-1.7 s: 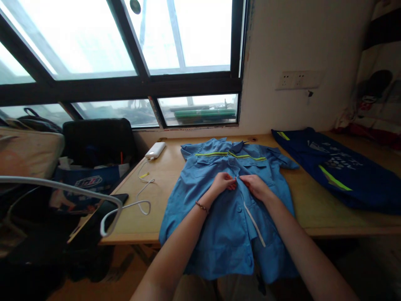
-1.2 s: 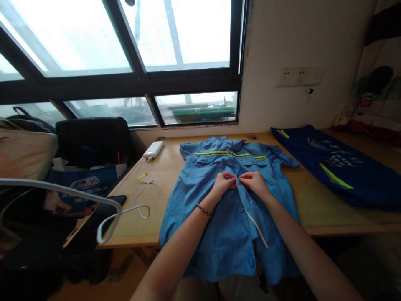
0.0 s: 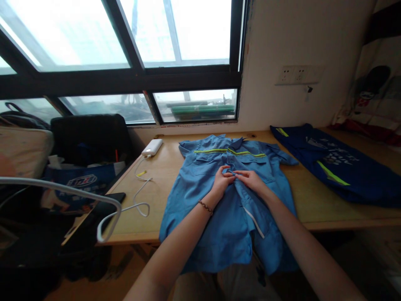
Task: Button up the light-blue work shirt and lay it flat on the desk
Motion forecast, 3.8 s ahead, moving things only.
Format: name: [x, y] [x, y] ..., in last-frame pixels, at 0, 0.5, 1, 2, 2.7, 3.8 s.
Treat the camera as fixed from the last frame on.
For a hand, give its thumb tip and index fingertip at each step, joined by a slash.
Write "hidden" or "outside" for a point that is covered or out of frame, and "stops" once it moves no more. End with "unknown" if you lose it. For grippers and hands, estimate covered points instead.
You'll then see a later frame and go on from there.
light-blue work shirt: [231, 189] [231, 189] [231, 176] [231, 174] stops
left hand: [236, 178]/[231, 168] [234, 175]/[231, 163] [234, 166]/[232, 158] [239, 184]/[239, 182] [234, 175]/[233, 174] [234, 176]/[230, 173]
right hand: [236, 175]/[233, 172] [241, 194]/[242, 188] [249, 168]/[250, 167] [248, 169]/[244, 171] [244, 174]/[243, 174] [235, 179]/[235, 176]

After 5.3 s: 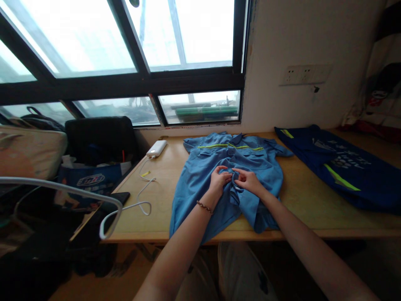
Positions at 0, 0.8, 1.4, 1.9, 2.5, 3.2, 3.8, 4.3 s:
light-blue work shirt: [230, 176] [232, 173] [235, 164] stops
left hand: [232, 176]/[227, 169] [230, 171]/[229, 167] [243, 181]/[241, 166] [241, 192]/[255, 192] [241, 186]/[236, 187] [236, 173]/[234, 174] stops
right hand: [236, 182]/[232, 170] [247, 177]/[249, 172] [258, 159]/[256, 160] [264, 158]/[261, 153] [241, 178]/[240, 183] [240, 172]/[241, 178] [244, 168]/[240, 171] [241, 171]/[240, 175]

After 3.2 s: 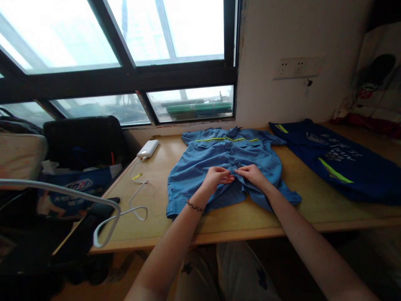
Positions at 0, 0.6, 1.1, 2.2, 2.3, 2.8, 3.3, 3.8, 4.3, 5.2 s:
left hand: [232, 172]/[230, 173] [230, 172]/[228, 172] [231, 172]/[229, 173] [230, 174]/[225, 170] [229, 174]/[226, 170] [230, 170]/[227, 170] [228, 173]/[225, 166] [230, 174]/[225, 166] [233, 175]/[228, 167] [226, 168]/[229, 170]
right hand: [236, 171]/[237, 177] [239, 167]/[236, 169] [236, 170]/[236, 174] [231, 177]/[231, 174] [231, 177]/[231, 173] [232, 174]/[231, 170] [231, 174]/[230, 167] [232, 173]/[228, 167] [233, 169]/[234, 173] [244, 160]/[245, 169]

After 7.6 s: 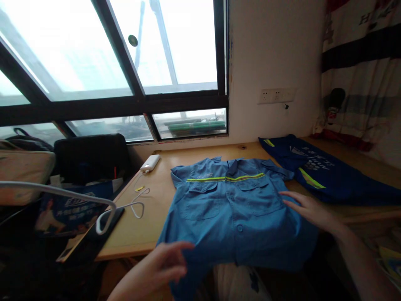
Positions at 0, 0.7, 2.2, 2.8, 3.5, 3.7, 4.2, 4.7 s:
left hand: [191, 242]/[197, 228] [197, 176]/[191, 177] [202, 171]/[201, 160] [207, 169]/[207, 162] [213, 169]/[212, 168] [204, 166]/[204, 167] [214, 167]/[203, 156] [212, 173]/[206, 168]
right hand: [285, 202]/[278, 193] [268, 169]/[277, 168] [228, 166]/[233, 169] [238, 156]/[240, 154] [246, 155]/[242, 149] [247, 156]/[245, 152] [237, 153]/[238, 146] [225, 172]/[228, 165]

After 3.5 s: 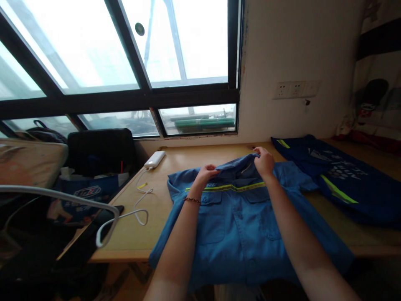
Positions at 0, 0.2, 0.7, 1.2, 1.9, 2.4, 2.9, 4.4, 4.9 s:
left hand: [219, 172]/[217, 170] [210, 167]/[209, 168] [220, 169]/[208, 156] [217, 175]/[211, 169] [222, 173]/[223, 164] [238, 184]/[232, 174] unknown
right hand: [259, 158]/[254, 150] [260, 159]/[257, 153] [248, 155]/[249, 146] [232, 174]/[236, 167] [262, 173]/[263, 168] [276, 171]/[281, 171] [301, 173]/[305, 170] [252, 174]/[257, 167] [241, 180]/[243, 174]

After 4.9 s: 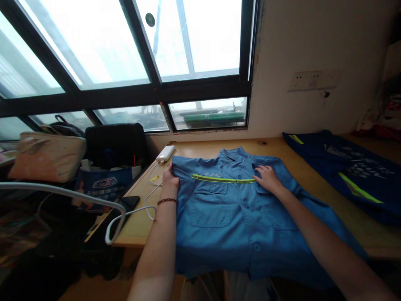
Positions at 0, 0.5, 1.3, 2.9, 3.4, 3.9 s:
light-blue work shirt: [249, 213] [249, 213] [250, 213] [261, 208] stops
right hand: [254, 175]/[255, 169] [254, 177]/[255, 171] [246, 183]/[243, 173] [266, 174]/[268, 171] stops

